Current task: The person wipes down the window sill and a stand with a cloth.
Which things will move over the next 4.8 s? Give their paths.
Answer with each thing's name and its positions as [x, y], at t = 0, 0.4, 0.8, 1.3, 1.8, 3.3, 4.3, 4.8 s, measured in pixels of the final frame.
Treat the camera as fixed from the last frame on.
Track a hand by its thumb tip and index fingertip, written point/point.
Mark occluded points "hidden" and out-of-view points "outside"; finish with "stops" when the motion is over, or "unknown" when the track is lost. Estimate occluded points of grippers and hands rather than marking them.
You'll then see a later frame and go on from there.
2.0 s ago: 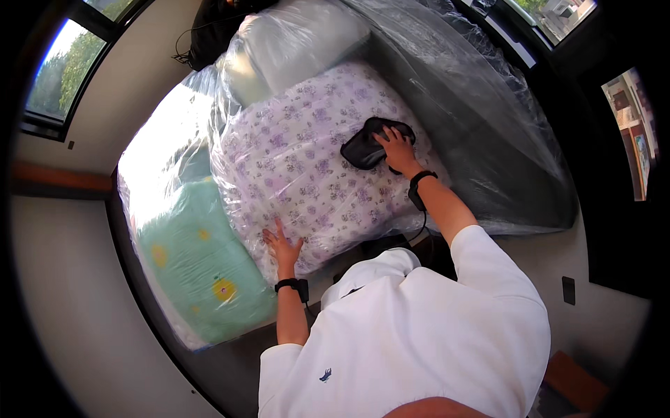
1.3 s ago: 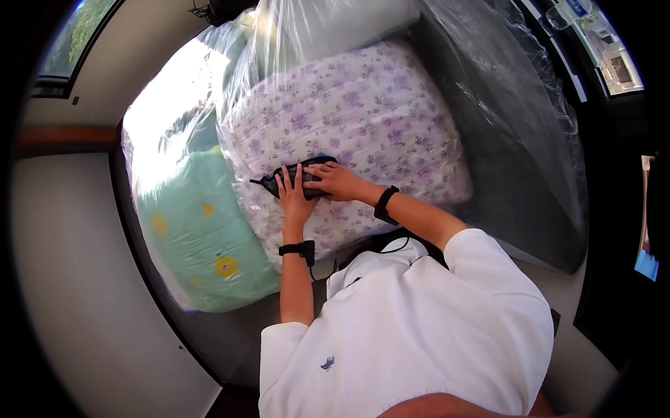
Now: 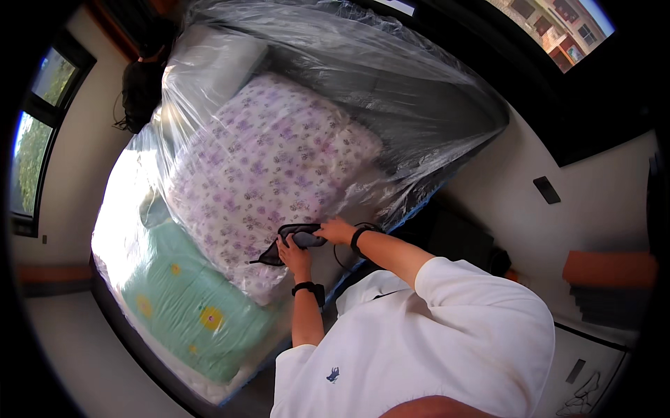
blue and gray cleaning cloth: [295, 240] [352, 216] [485, 98] [515, 91] [544, 117] [462, 51] [543, 126] [511, 92]
left hand: [299, 244]/[289, 232] [349, 215]/[335, 207] [463, 105]/[467, 86] [520, 99]/[510, 79] [544, 128]/[540, 107] [453, 48]/[452, 34] [531, 131]/[526, 120] [499, 109]/[497, 90]
right hand: [329, 233]/[315, 231] [374, 190]/[361, 189] [514, 111]/[510, 99] [530, 94]/[534, 95] [553, 119]/[549, 129] [466, 79]/[471, 65] [530, 140]/[547, 131] [506, 116]/[516, 107]

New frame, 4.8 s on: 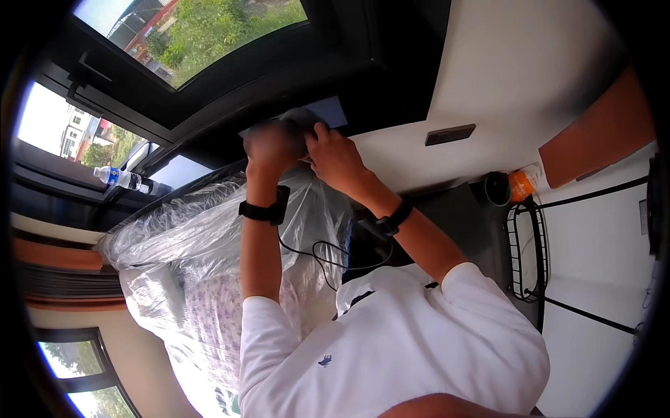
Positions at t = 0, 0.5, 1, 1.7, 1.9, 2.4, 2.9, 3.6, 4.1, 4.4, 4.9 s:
blue and gray cleaning cloth: [295, 125] [339, 110] [300, 122] [377, 126] [425, 133] [482, 281] [558, 304] [559, 282] [579, 239] [619, 201] [645, 177]
left hand: [305, 158]/[287, 139] [340, 129]/[322, 95] [290, 141]/[286, 130] [367, 127]/[353, 98] [412, 134]/[409, 104] [484, 275]/[484, 261] [572, 309]/[576, 302] [550, 284]/[542, 277] [575, 206]/[571, 205] [612, 168]/[613, 170] [638, 191]/[639, 176]
right hand: [315, 158]/[313, 137] [354, 141]/[351, 118] [307, 151]/[308, 136] [381, 166]/[387, 148] [425, 169]/[434, 153] [486, 290]/[497, 270] [537, 289]/[535, 287] [568, 287]/[572, 280] [597, 254]/[586, 265] [633, 223]/[624, 222] [647, 176]/[649, 176]

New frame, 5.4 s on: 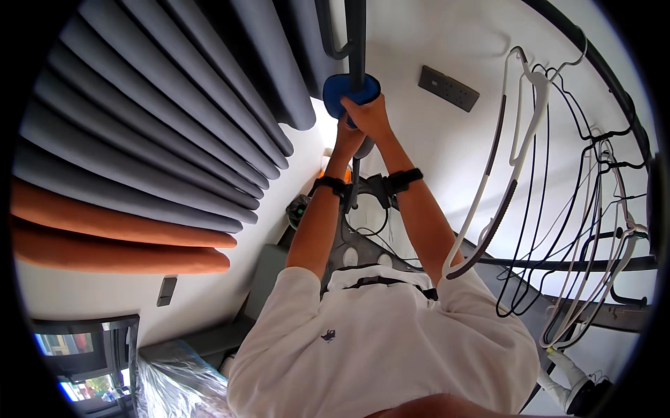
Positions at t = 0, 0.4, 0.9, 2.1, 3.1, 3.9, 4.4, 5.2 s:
blue and gray cleaning cloth: [349, 94] [360, 143] [372, 141] [400, 107] [369, 149] [366, 203] [411, 199] [597, 262]
left hand: [375, 116]/[368, 100] [378, 161]/[374, 146] [384, 174]/[382, 158] [411, 129]/[412, 97] [371, 167]/[370, 134] [361, 185]/[355, 170] [420, 200]/[414, 197] [592, 272]/[604, 249]
right hand: [341, 95]/[349, 89] [354, 147]/[362, 137] [359, 141]/[373, 127] [372, 101]/[404, 46] [346, 163]/[377, 119] [385, 229]/[389, 200] [505, 318]/[512, 309] [584, 271]/[603, 268]

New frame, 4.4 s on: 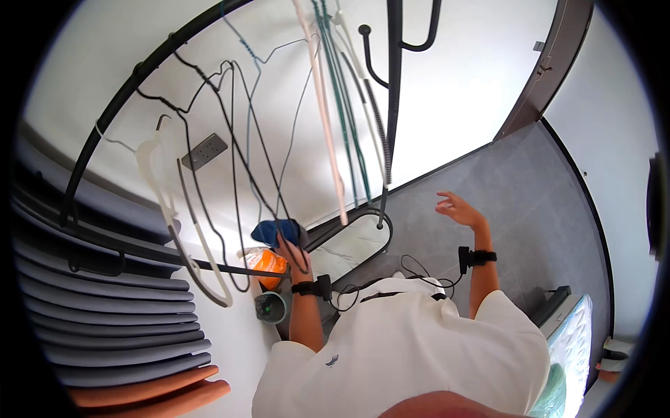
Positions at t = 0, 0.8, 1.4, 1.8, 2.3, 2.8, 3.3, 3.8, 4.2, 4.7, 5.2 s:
blue and gray cleaning cloth: [278, 233] [403, 79] [392, 104] [399, 155] [389, 119] [404, 113] [396, 98] [389, 120] [408, 106] [403, 112] [406, 125]
left hand: [281, 227]/[281, 228] [410, 90]/[389, 65] [411, 105]/[394, 95] [397, 153]/[392, 134] [374, 95]/[366, 78] [349, 77]/[358, 80] [356, 55]/[371, 47] [356, 81]/[372, 75] [385, 83]/[365, 67] [370, 71]/[375, 63] [386, 109]/[368, 93]
right hand: [436, 207]/[437, 192] [407, 100]/[421, 71] [385, 121]/[388, 105] [387, 179]/[386, 160] [389, 122]/[394, 110] [417, 88]/[434, 77] [401, 105]/[414, 95] [400, 141]/[401, 130] [428, 110]/[426, 87] [414, 118]/[412, 99] [412, 132]/[412, 110]

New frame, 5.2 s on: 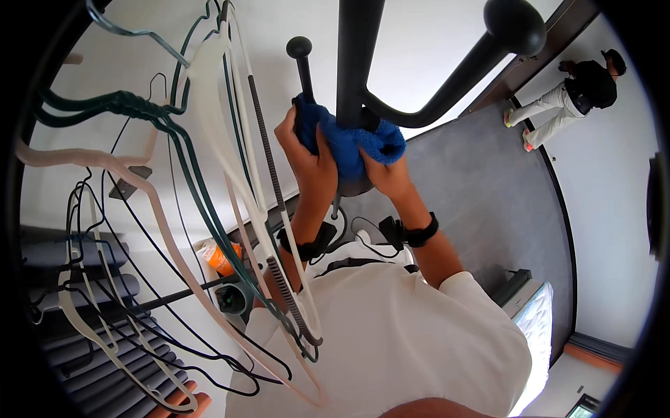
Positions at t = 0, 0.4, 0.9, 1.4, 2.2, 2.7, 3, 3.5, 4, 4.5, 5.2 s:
blue and gray cleaning cloth: [350, 143] [355, 143] [380, 130] [382, 123] [349, 120] [285, 122] [277, 99] [248, 125] [299, 121] [307, 120] [327, 103]
left hand: [323, 123]/[297, 101] [354, 155]/[319, 120] [380, 153]/[350, 110] [366, 142]/[354, 120] [333, 163]/[287, 147] [336, 122]/[279, 83] [307, 128]/[236, 103] [303, 132]/[248, 139] [302, 136]/[260, 128] [319, 132]/[294, 102] [336, 127]/[307, 98]
right hand: [358, 149]/[360, 120] [361, 132]/[358, 114] [458, 96]/[434, 69] [356, 134]/[365, 98] [380, 35]/[355, 28] [271, 73]/[232, 55] [232, 89]/[214, 23] [255, 79]/[249, 25] [278, 57]/outside [316, 83]/[344, 21] [355, 58]/[360, 38]

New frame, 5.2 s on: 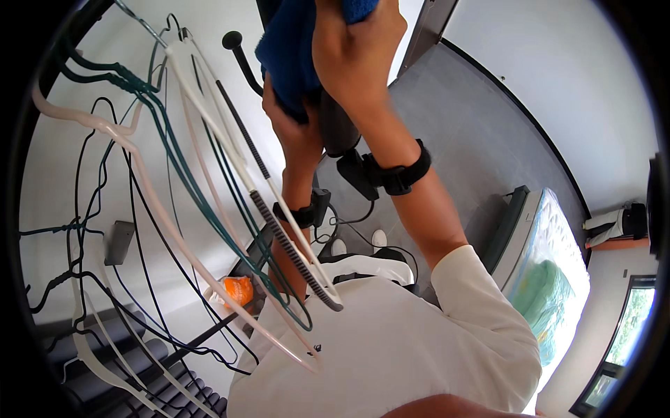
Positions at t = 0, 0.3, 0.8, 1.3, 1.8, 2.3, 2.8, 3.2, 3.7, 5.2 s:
blue and gray cleaning cloth: [298, 57] [327, 43] [341, 30] [319, 98] [287, 89] [282, 78] [286, 78] [328, 84] [378, 81] [378, 190]
left hand: [308, 92]/[269, 74] [300, 103]/[278, 90] [290, 96]/[270, 89] [279, 113]/[273, 96] [247, 53]/[251, 42] [268, 60]/[265, 50] [289, 65]/[232, 50] [292, 96]/[287, 61] [313, 74]/[334, 61] [368, 179]/[357, 158]
right hand: outside outside outside [346, 52]/[343, 43] [289, 89]/[312, 49] [283, 74]/[298, 48] [296, 69]/[301, 65] [367, 60]/[340, 69] [338, 64]/[375, 44] [389, 183]/[392, 159]

